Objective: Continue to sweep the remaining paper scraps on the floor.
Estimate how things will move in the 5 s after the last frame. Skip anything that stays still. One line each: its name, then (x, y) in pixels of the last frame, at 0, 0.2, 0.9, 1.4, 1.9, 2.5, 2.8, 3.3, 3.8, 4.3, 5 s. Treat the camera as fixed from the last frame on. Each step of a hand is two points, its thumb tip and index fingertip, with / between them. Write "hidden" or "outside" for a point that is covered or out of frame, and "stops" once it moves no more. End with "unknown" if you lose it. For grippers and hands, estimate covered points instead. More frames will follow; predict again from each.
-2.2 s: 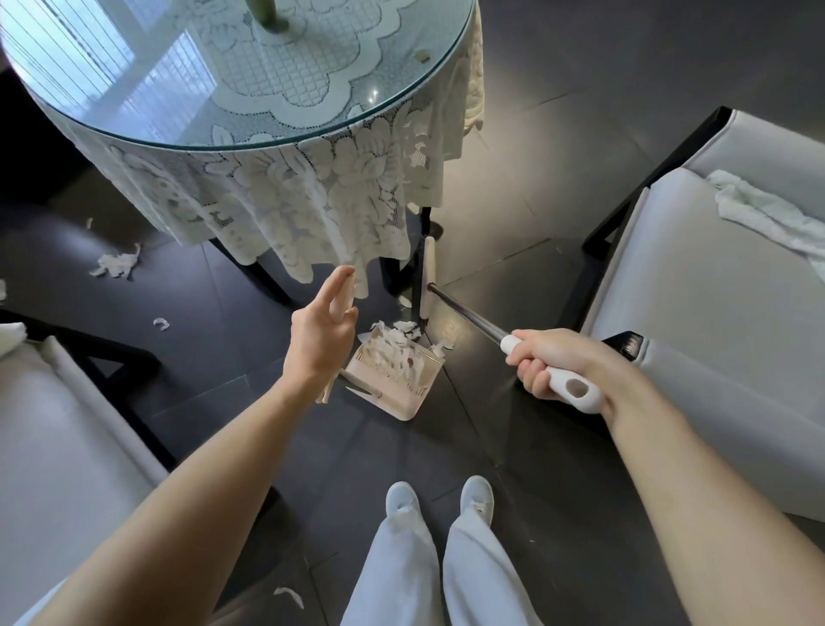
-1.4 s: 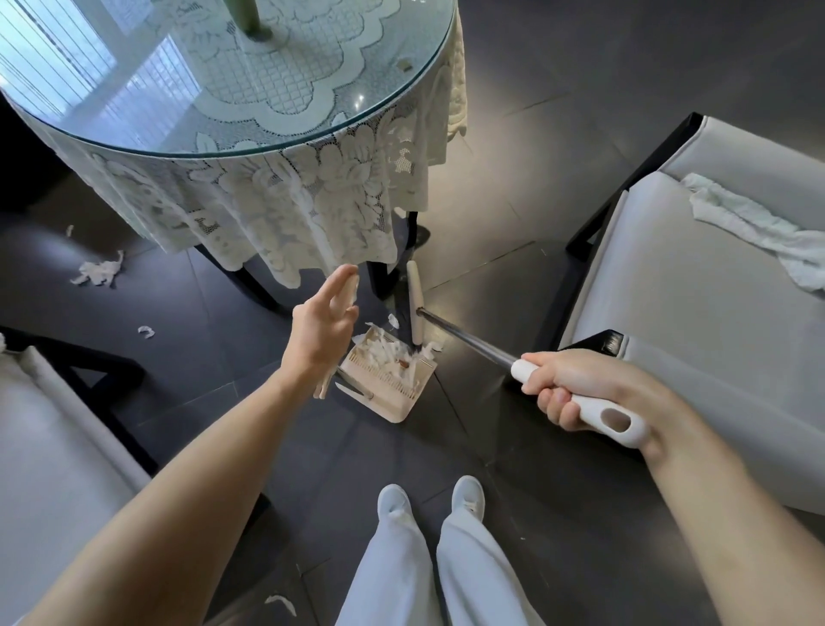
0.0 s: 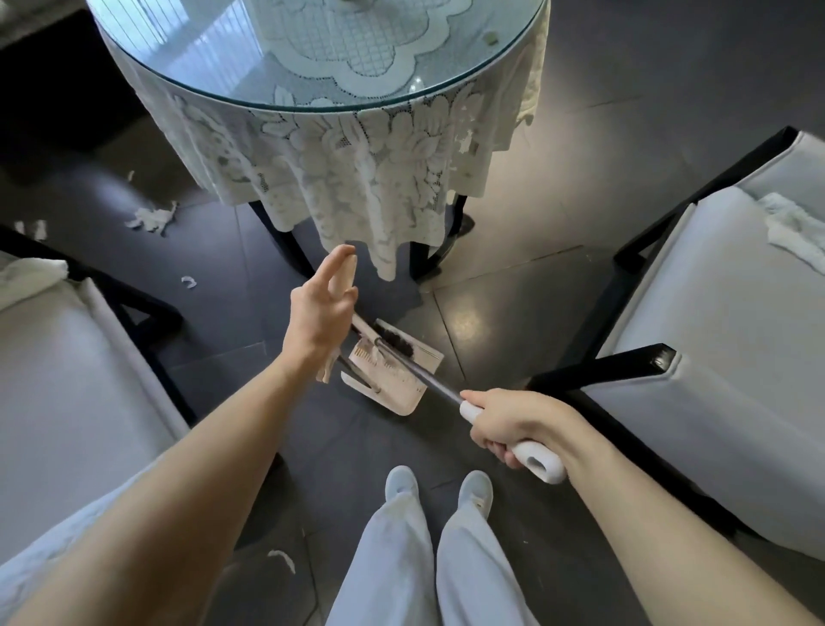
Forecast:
broom with metal pole and white grip: (432, 381) (438, 382) (602, 581) (586, 567) (492, 367) (473, 337) (538, 404) (578, 373) (535, 400) (584, 525) outside
beige long-handled dustpan: (387, 378) (386, 386) outside outside (486, 506) (486, 452) (500, 483) (519, 524) (504, 504) (519, 599) outside
pile of white paper scraps: hidden hidden (485, 614) outside (475, 488) (472, 438) (482, 472) (507, 508) (493, 487) outside outside
left hand: (345, 290)/(351, 248) (345, 306)/(350, 264) outside/(373, 603) outside/(409, 605) (408, 468)/(385, 432) (419, 457)/(393, 423) (419, 458)/(397, 425) (440, 494)/(415, 459) (419, 484)/(397, 452) (433, 564)/(409, 541) outside
right hand: (481, 432)/(458, 385) (495, 434)/(466, 387) outside/(625, 546) (673, 606)/(608, 537) (556, 391)/(520, 370) (538, 342)/(518, 348) (629, 398)/(584, 403) (671, 374)/(633, 381) (614, 434)/(593, 402) (723, 530)/(658, 510) outside

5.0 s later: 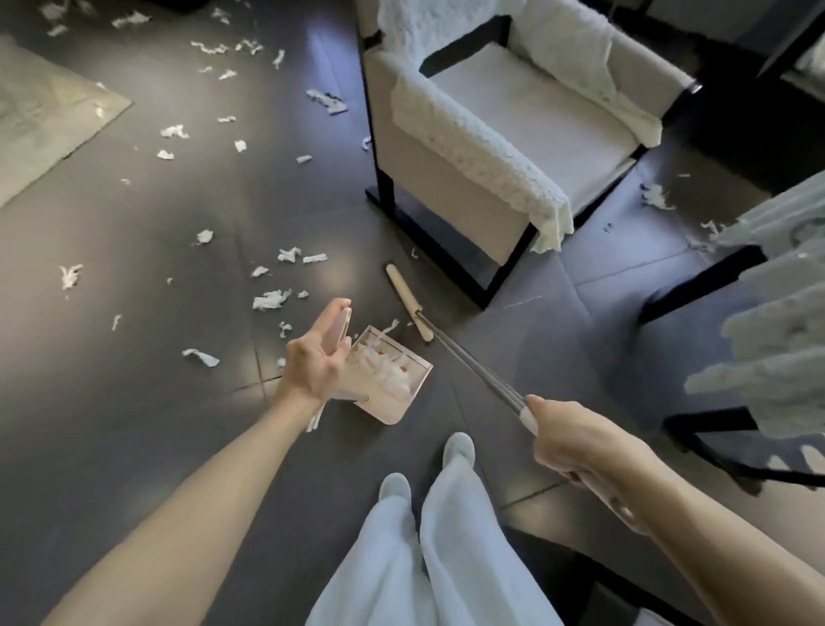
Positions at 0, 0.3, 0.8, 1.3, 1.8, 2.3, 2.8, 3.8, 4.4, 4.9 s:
broom with metal pole and white grip: (482, 373) (449, 302) (429, 301) (444, 213) (396, 270) (343, 322) (338, 379) (235, 370) (141, 390) (160, 272)
beige long-handled dustpan: (380, 381) (358, 353) (359, 317) (359, 269) (333, 298) (272, 350) (250, 400) (57, 473) (23, 424) outside
pile of white paper scraps: (384, 369) (358, 340) (353, 301) (357, 256) (331, 284) (272, 334) (249, 384) (60, 450) (23, 400) outside
left hand: (346, 340)/(354, 297) (312, 297)/(309, 261) (308, 269)/(302, 233) (303, 241)/(297, 208) (279, 266)/(270, 231) (236, 274)/(231, 238) (212, 328)/(207, 286) (1, 404)/outside outside outside
right hand: (551, 442)/(528, 410) (503, 345)/(495, 330) (508, 333)/(486, 326) (489, 244)/(483, 243) (463, 289)/(451, 289) (393, 365)/(385, 351) (389, 445)/(382, 411) (271, 423)/(277, 403) (170, 450)/(186, 404) (193, 315)/(197, 312)

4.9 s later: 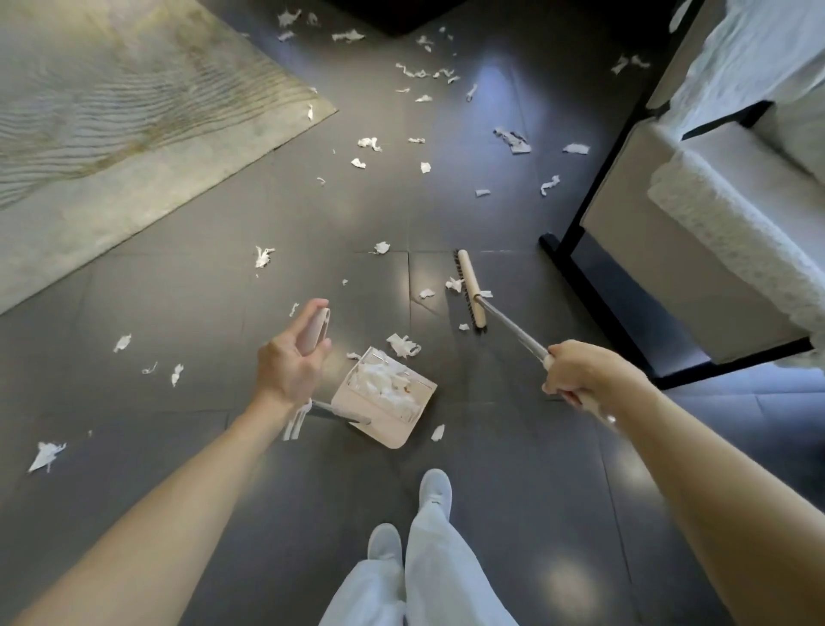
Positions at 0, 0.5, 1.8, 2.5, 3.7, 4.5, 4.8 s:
broom with metal pole and white grip: (518, 332) (497, 274) (429, 464) (350, 414) (370, 329) (451, 143) (475, 20)
beige long-handled dustpan: (382, 403) (402, 325) (207, 438) (213, 424) (305, 325) (369, 113) outside
pile of white paper scraps: (384, 383) (406, 306) (220, 420) (226, 401) (307, 304) (365, 96) outside
left hand: (324, 341)/(329, 303) (333, 284)/(336, 246) (193, 353)/(194, 321) (184, 352)/(189, 319) (273, 276)/(278, 245) (329, 63)/(322, 26) outside
right hand: (553, 387)/(552, 383) (525, 314)/(525, 316) (436, 550)/(449, 541) (362, 490)/(381, 446) (428, 375)/(411, 363) (477, 188)/(483, 166) (489, 62)/(499, 55)

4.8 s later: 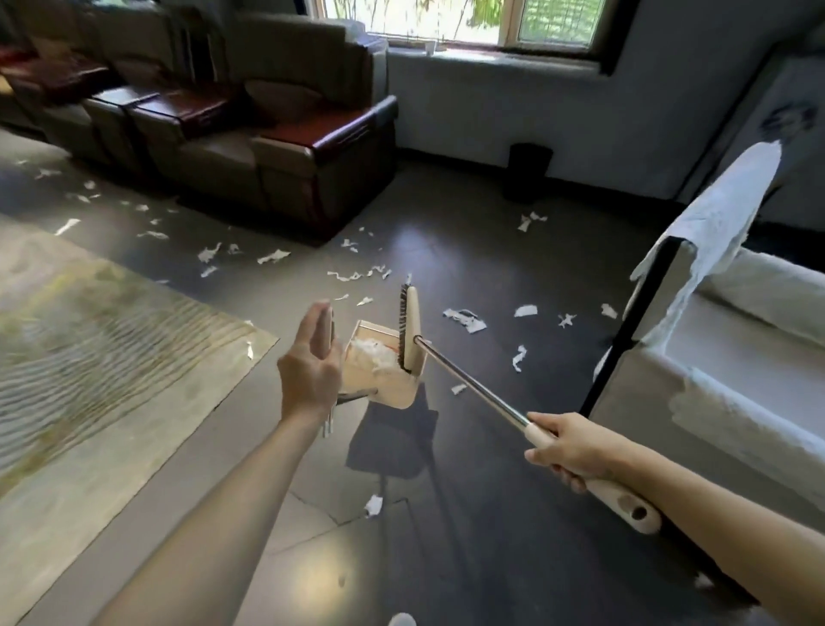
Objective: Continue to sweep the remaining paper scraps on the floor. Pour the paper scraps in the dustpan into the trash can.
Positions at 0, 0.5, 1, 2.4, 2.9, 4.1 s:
broom with metal pole and white grip: (480, 387) (478, 218) (478, 130) (534, 46) (541, 49) (556, 64)
beige long-handled dustpan: (379, 370) (417, 192) (432, 107) (508, 40) (512, 34) (532, 44)
pile of white paper scraps: (374, 355) (416, 184) (434, 100) (509, 40) (518, 37) (530, 60)
left hand: (339, 337)/(327, 301) (396, 154)/(393, 130) (420, 80)/(419, 60) (508, 36)/(520, 27) (524, 49)/(531, 37) (517, 86)/(532, 80)
right hand: (527, 460)/(520, 417) (502, 248)/(500, 245) (490, 149)/(494, 145) (528, 57)/(540, 59) (532, 57)/(544, 62) (546, 71)/(556, 78)

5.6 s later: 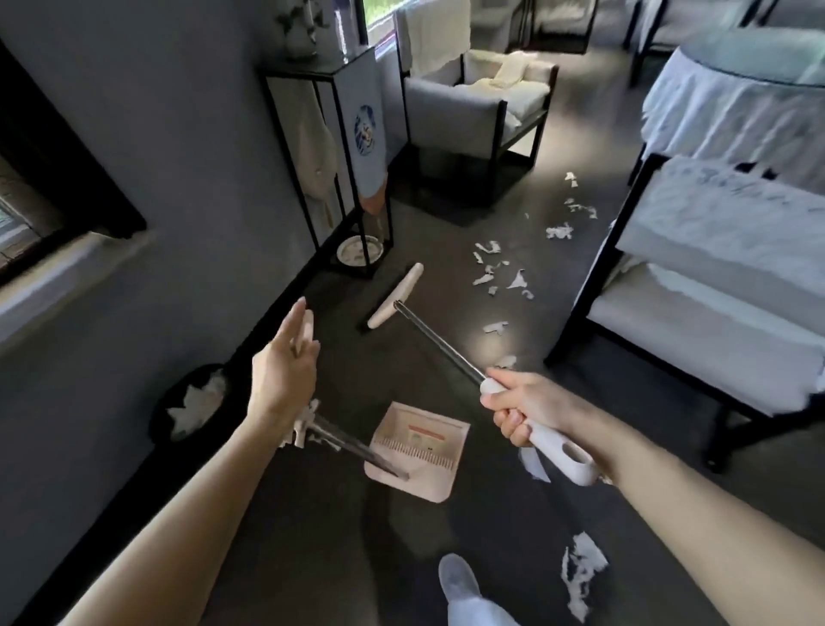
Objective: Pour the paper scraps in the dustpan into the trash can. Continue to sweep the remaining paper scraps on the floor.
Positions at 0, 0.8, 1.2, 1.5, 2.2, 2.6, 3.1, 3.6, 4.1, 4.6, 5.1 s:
broom with metal pole and white grip: (446, 346) (561, 228) (544, 155) (562, 122) (621, 68) (633, 58) (620, 93) (609, 93) (633, 102) (644, 111) (638, 131)
beige long-handled dustpan: (415, 453) (515, 256) (499, 155) (523, 119) (586, 77) (590, 66) (590, 68) (575, 77) (584, 79) (593, 91) (597, 100)
left hand: (310, 337)/(297, 292) (493, 202)/(492, 168) (489, 120)/(489, 95) (516, 83)/(519, 64) (569, 51)/(568, 39) (576, 50)/(575, 39) (570, 58)/(568, 46) (561, 64)/(561, 54) (571, 67)/(574, 54) (584, 73)/(588, 61) (584, 82)/(593, 68)
right hand: (479, 400)/(477, 369) (577, 256)/(579, 245) (553, 170)/(556, 172) (568, 134)/(574, 139) (628, 78)/(631, 70) (642, 61)/(641, 68) (637, 95)/(632, 101) (631, 90)/(622, 100) (644, 103)/(642, 111) (667, 110)/(660, 119) (641, 133)/(647, 143)

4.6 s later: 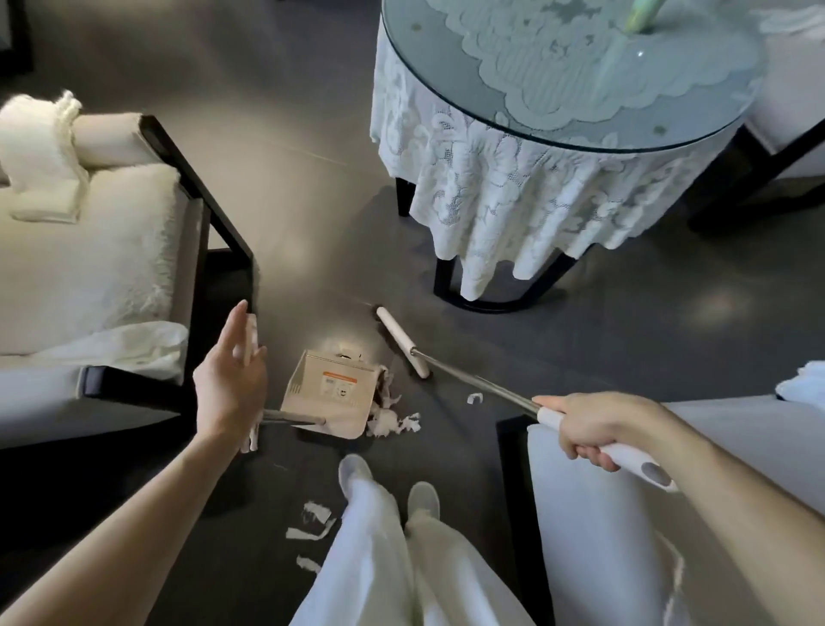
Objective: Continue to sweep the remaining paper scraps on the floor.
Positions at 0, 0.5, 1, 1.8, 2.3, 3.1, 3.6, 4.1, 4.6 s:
broom with metal pole and white grip: (482, 383) (506, 447) (425, 560) (440, 590) (404, 403) outside outside outside outside
beige long-handled dustpan: (330, 395) (369, 444) outside outside (279, 601) outside outside outside outside
pile of white paper scraps: (385, 418) (385, 418) (350, 458) (360, 460) (360, 460) (330, 608) outside outside outside
left hand: (261, 348)/(242, 301) (289, 397)/(280, 344) (174, 554)/(154, 496) (160, 575)/(138, 517) (173, 581)/(138, 529) outside outside outside outside
right hand: (575, 446)/(530, 396) (550, 528)/(541, 472) outside/(475, 578) outside/(480, 601) (460, 455)/(435, 411) outside outside outside outside

